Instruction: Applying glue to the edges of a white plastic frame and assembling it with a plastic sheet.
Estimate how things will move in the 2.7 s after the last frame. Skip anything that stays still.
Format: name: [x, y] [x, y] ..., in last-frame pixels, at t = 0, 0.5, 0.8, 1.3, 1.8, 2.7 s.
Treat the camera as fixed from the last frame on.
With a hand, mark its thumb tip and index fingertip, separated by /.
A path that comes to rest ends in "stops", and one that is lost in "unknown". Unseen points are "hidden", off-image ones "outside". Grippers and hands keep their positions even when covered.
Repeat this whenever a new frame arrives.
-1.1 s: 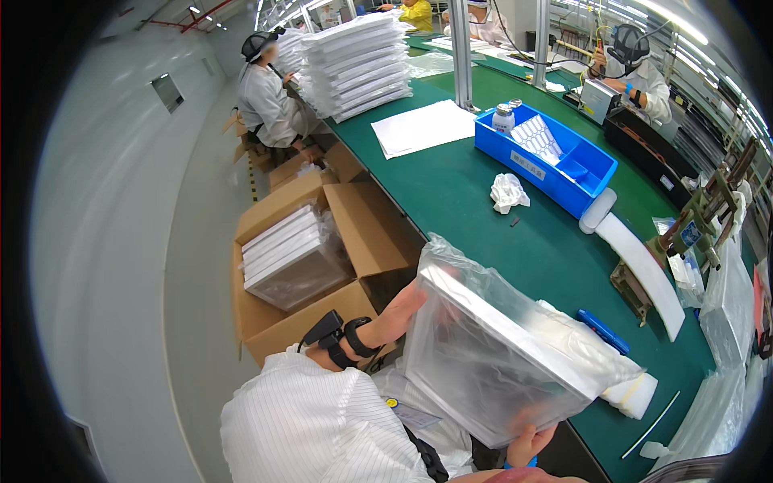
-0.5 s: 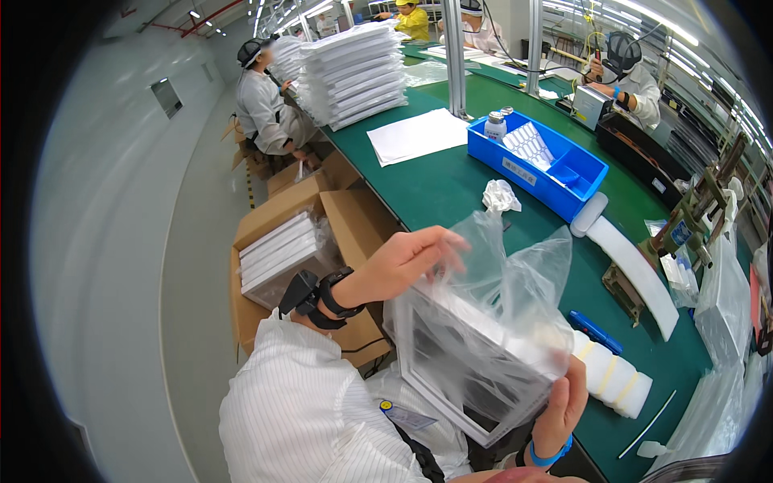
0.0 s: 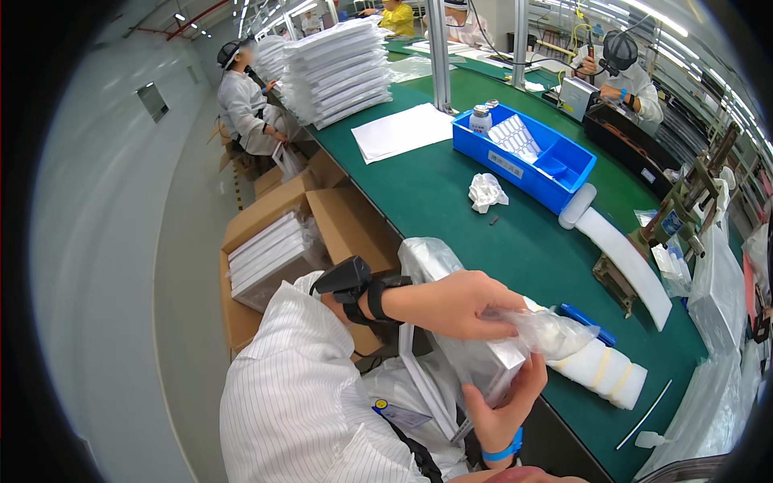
white plastic frame: [459, 356] [462, 331] [464, 330] [534, 326] [570, 339] [587, 322]
clear plastic bag: [495, 320] [376, 158] [282, 243] hidden hidden hidden
white foam pad with yellow tape: [586, 360] [586, 360] [586, 360] [586, 360] [561, 348] [557, 353]
left hand: [504, 339]/[523, 316] [316, 131]/[317, 117] [269, 261]/[267, 259] [415, 252]/[434, 235] [487, 321]/[534, 292] [470, 309]/[534, 257]
right hand: [464, 390]/[524, 352] [467, 397]/[477, 383] [479, 402]/[486, 388] [602, 398]/[589, 376] [641, 382]/[628, 372] [648, 383]/[642, 378]

